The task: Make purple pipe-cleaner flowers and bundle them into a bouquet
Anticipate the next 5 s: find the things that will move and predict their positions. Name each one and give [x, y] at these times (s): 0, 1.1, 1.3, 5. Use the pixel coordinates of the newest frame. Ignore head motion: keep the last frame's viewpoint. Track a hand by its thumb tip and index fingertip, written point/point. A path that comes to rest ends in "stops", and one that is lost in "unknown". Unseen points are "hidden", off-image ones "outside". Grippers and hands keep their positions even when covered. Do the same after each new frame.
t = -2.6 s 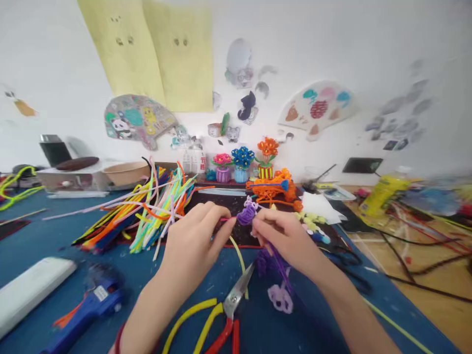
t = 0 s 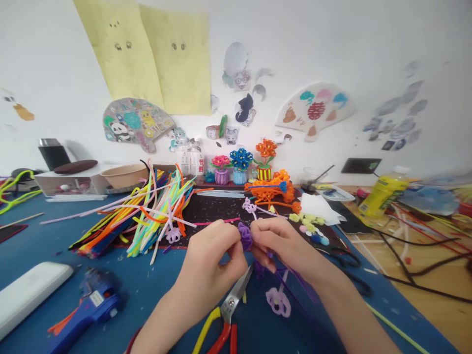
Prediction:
dark purple pipe-cleaner flower with long stem: [246, 237] [248, 229] [251, 226] [246, 226]
left hand: [232, 242]/[232, 262] [233, 235]/[233, 253] [236, 233]/[239, 242] unknown
right hand: [249, 237]/[266, 253] [252, 235]/[262, 255] [258, 228]/[269, 249] [249, 231]/[252, 244]

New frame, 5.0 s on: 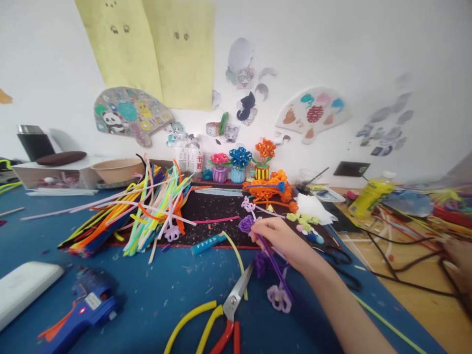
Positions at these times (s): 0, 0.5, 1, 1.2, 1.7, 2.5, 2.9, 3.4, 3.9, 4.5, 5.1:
dark purple pipe-cleaner flower with long stem: [247, 225] [246, 215] [253, 207] [251, 211] [248, 219] [239, 234] [240, 235] [244, 224] [242, 224] [243, 236] [245, 227]
right hand: [251, 230]/[253, 243] [251, 220]/[252, 236] [255, 214]/[255, 226] [254, 216]/[254, 227] [251, 219]/[256, 233] [247, 237]/[251, 249] [248, 237]/[250, 249] [248, 226]/[247, 233] [248, 227]/[247, 236] [251, 242]/[256, 249] [253, 234]/[256, 241]

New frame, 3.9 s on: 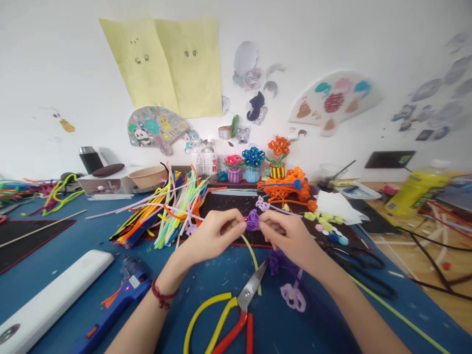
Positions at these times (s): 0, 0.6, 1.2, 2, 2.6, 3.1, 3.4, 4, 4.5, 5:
dark purple pipe-cleaner flower with long stem: [252, 221] [253, 232] [255, 225] [257, 230] [255, 225] [257, 211] [245, 210] [250, 211] stops
left hand: [247, 226]/[242, 236] [248, 234]/[239, 245] [251, 227]/[242, 238] [246, 235]/[242, 244] [247, 228]/[243, 238] [244, 219]/[247, 210] [241, 221]/[244, 221] [248, 220]/[248, 218] [248, 224]/[249, 226] [245, 220]/[246, 220]
right hand: [259, 225]/[258, 233] [262, 239]/[267, 245] [263, 231]/[266, 238] [266, 236]/[269, 242] [259, 235]/[265, 243] [260, 215]/[261, 226] [248, 212]/[248, 222] [255, 218]/[253, 224] [256, 226]/[259, 232] [256, 221]/[259, 229]

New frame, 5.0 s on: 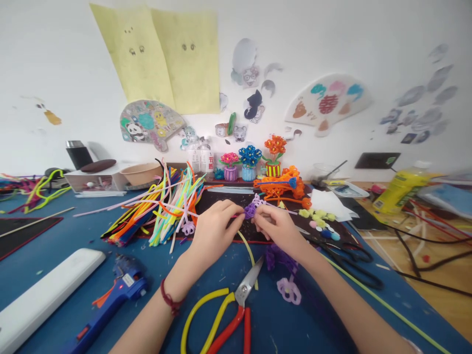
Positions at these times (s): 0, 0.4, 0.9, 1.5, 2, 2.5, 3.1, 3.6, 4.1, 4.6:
dark purple pipe-cleaner flower with long stem: [250, 210] [248, 211] [249, 210] [250, 215] [252, 212] [248, 218] [249, 223] [249, 224] [247, 221] [247, 220]
left hand: [243, 216]/[244, 216] [246, 218]/[245, 221] [248, 216]/[249, 218] [244, 217]/[247, 221] [246, 217]/[247, 217] [243, 212]/[242, 223] [245, 224]/[247, 233] [243, 228]/[246, 237] [239, 222]/[239, 234] [242, 220]/[237, 232]
right hand: [254, 218]/[257, 226] [253, 219]/[253, 226] [255, 217]/[251, 220] [257, 221]/[253, 227] [258, 219]/[255, 224] [254, 222]/[253, 228] [256, 228]/[258, 234] [255, 229]/[258, 236] [256, 228]/[257, 234] [254, 226]/[257, 238]

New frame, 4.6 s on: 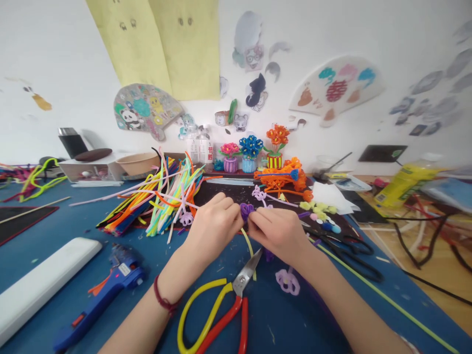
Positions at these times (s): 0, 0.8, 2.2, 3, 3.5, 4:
dark purple pipe-cleaner flower with long stem: [246, 211] [252, 208] [256, 206] [255, 206] [256, 203] [256, 200]
left hand: [241, 211]/[236, 223] [254, 219]/[254, 198] [252, 222]/[257, 199] [258, 221]/[254, 204] [259, 218]/[255, 199] [256, 215]/[251, 195]
right hand: [253, 218]/[256, 230] [251, 213]/[242, 210] [253, 207]/[251, 208] [252, 209]/[251, 209] [254, 219]/[254, 192] [255, 217]/[255, 187]

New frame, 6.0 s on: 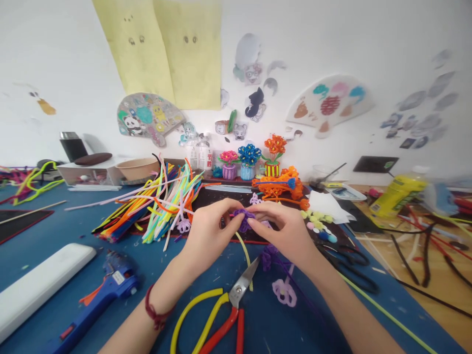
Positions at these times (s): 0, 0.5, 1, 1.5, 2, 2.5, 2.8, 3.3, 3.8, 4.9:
dark purple pipe-cleaner flower with long stem: [243, 218] [246, 221] [247, 222] [247, 221] [246, 220] [251, 221] [254, 220] [258, 225] [260, 227] [259, 230]
left hand: [243, 216]/[245, 214] [242, 222]/[245, 220] [242, 223]/[244, 223] [242, 221]/[245, 220] [242, 212]/[241, 215] [244, 213]/[242, 217] [245, 214]/[243, 221] [252, 221]/[246, 226] [253, 225]/[248, 226] [263, 242]/[261, 225]
right hand: [251, 220]/[246, 214] [255, 222]/[249, 223] [254, 224]/[249, 227] [256, 221]/[250, 223] [250, 221]/[245, 227] [253, 222]/[253, 235] [257, 218]/[249, 229] [254, 226]/[250, 238] [250, 235]/[249, 245] [249, 238]/[252, 246]

